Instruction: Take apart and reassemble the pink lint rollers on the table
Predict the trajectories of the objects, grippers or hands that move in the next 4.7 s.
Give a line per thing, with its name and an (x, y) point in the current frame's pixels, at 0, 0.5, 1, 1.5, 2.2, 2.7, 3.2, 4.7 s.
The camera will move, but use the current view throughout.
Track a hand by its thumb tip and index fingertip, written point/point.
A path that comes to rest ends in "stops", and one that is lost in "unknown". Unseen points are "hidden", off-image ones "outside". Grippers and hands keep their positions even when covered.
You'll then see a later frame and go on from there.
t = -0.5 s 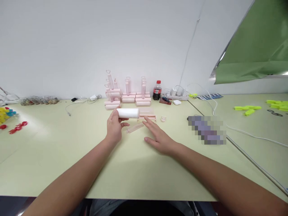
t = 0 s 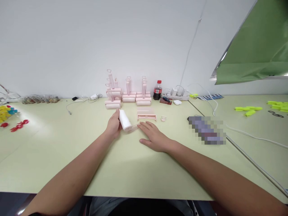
white adhesive roll: (125, 120) (125, 121) (129, 123) (126, 121) (142, 136) (142, 135) (145, 134) (124, 121)
pink roller head frame: (147, 117) (147, 117) (146, 119) (155, 133) (150, 144) (148, 137) (151, 132) (128, 122)
left hand: (118, 109)/(122, 114) (123, 112)/(126, 113) (127, 112)/(128, 114) (125, 112)/(127, 112) (146, 123)/(145, 123) (146, 142)/(155, 127) (152, 141)/(153, 130) (129, 113)/(127, 117)
right hand: (141, 140)/(137, 126) (160, 122)/(156, 116) (155, 126)/(154, 126) (162, 118)/(156, 117) (149, 123)/(151, 130) (150, 134)/(150, 134) (150, 133)/(155, 133) (143, 138)/(138, 126)

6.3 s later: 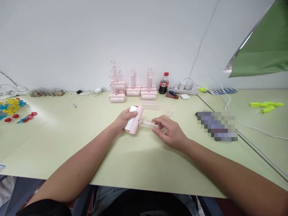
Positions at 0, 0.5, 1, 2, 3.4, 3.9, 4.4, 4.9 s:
white adhesive roll: (131, 119) (132, 119) (132, 120) (132, 119) (135, 119) (136, 120) (138, 121) (131, 117)
pink roller head frame: (137, 120) (137, 120) (138, 121) (137, 120) (140, 123) (141, 124) (143, 126) (137, 118)
clear roller handle tube: (149, 124) (149, 125) (150, 127) (150, 124) (152, 127) (152, 128) (153, 129) (151, 120)
left hand: (140, 112)/(138, 112) (140, 113)/(138, 112) (141, 113)/(139, 113) (139, 112)/(138, 111) (144, 116)/(140, 113) (146, 117)/(142, 114) (148, 118)/(144, 115) (140, 111)/(135, 110)
right hand: (154, 129)/(152, 123) (155, 130)/(151, 125) (156, 126)/(151, 127) (154, 129)/(153, 124) (157, 126)/(153, 128) (157, 127)/(152, 127) (156, 128)/(150, 128) (168, 115)/(165, 111)

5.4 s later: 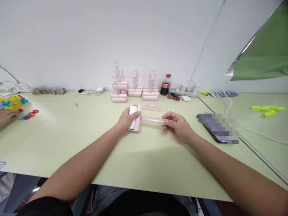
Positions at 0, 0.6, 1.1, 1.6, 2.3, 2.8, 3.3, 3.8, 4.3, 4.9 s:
white adhesive roll: (133, 117) (137, 118) (136, 118) (139, 120) (137, 118) (168, 89) (155, 98) (151, 100) (140, 109) (140, 110)
pink roller head frame: (138, 119) (141, 123) (141, 122) (143, 124) (142, 121) (170, 92) (158, 101) (155, 102) (146, 110) (145, 111)
clear roller handle tube: (152, 120) (154, 126) (155, 125) (157, 128) (155, 126) (175, 102) (167, 106) (165, 108) (159, 114) (157, 115)
pink heart-loop handle cap: (165, 122) (167, 130) (170, 130) (175, 134) (171, 131) (179, 110) (176, 110) (175, 113) (172, 118) (169, 119)
translucent roller cover: (152, 107) (152, 107) (152, 107) (152, 107) (152, 107) (152, 107) (141, 111) (130, 109) (134, 107) (139, 109)
left hand: (142, 112)/(137, 110) (145, 116)/(139, 113) (146, 114)/(140, 112) (148, 117)/(142, 114) (146, 115)/(140, 112) (132, 105)/(131, 107) (130, 104)/(124, 105) (132, 115)/(126, 104) (133, 108)/(133, 105) (140, 111)/(139, 107)
right hand: (163, 121)/(165, 120) (159, 119)/(158, 121) (163, 119)/(162, 115) (177, 111)/(162, 116) (164, 118)/(161, 116) (177, 106)/(177, 103) (174, 111)/(173, 106) (177, 112)/(171, 107) (172, 115)/(164, 112) (168, 117)/(161, 113)

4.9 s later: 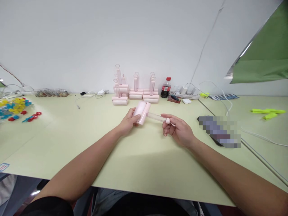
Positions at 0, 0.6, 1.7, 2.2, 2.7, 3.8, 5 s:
pink roller head frame: (145, 113) (146, 116) (120, 104) stops
clear roller handle tube: (157, 117) hidden (118, 96) (117, 96) (118, 95) hidden (118, 92)
translucent roller cover: (140, 112) hidden (120, 106) stops
pink roller frame with handle: (136, 92) (136, 92) (136, 92) (136, 92) (136, 92) (134, 91) (148, 118)
translucent roller cover: (136, 97) (136, 97) (136, 97) (136, 97) (136, 97) (134, 97) (161, 122)
left hand: (140, 114)/(139, 110) (143, 120)/(146, 119) (120, 98)/(117, 94) (120, 97)/(117, 92) (121, 96)/(116, 90) (136, 82)/(136, 78) (139, 110)/(136, 109)
right hand: (168, 119)/(161, 116) (164, 133)/(154, 121) (152, 143)/(145, 137) (151, 143)/(145, 138) (151, 144)/(145, 138) (149, 147)/(143, 140) (158, 125)/(156, 120)

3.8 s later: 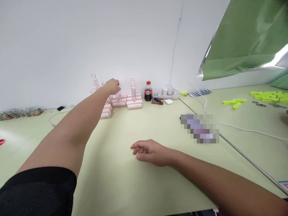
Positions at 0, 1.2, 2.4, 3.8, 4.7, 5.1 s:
pink roller frame with handle: (119, 99) (133, 127) (105, 119) (128, 129) (127, 142) (129, 143)
translucent roller cover: (119, 104) (144, 130) (145, 130) (147, 118) stops
white adhesive roll: hidden (144, 130) (114, 117) (138, 130) (138, 145) (141, 149)
left hand: (119, 90)/(118, 85) (119, 122)/(118, 120) (107, 117)/(106, 117) (129, 129)/(132, 127) (132, 149)/(134, 141) (132, 155)/(136, 153)
right hand: (136, 159)/(131, 151) (142, 134)/(141, 128) (152, 132)/(147, 123) (139, 138)/(136, 127) (138, 152)/(135, 144) (138, 156)/(134, 146)

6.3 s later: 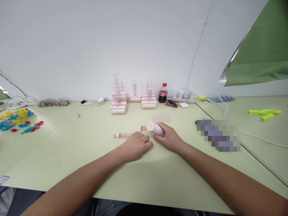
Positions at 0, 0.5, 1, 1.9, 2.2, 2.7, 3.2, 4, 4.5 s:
pink roller frame with handle: (136, 133) (129, 126) stops
white adhesive roll: (156, 129) (154, 136) (155, 136) (153, 136) (153, 134) (152, 134) (152, 132) (152, 132) (151, 135)
pink roll end plug: (151, 127) (145, 135) (144, 136) (142, 135) (142, 133) (141, 134) stops
pink roll end plug: hidden hidden hidden (165, 136) (164, 135) (165, 134) (165, 129) (165, 133) (163, 136)
left hand: (146, 146)/(146, 148) (144, 137)/(146, 127) (144, 139)/(147, 134) (140, 138)/(145, 134) (141, 137)/(145, 133) (139, 136)/(144, 131) (139, 134)/(140, 133) stops
right hand: (154, 135)/(153, 128) (158, 140)/(153, 135) (158, 142)/(154, 136) (164, 138)/(157, 136) (163, 137)/(156, 133) (164, 135)/(157, 132) (165, 131)/(164, 129) (164, 136)/(166, 135) (159, 144)/(157, 133)

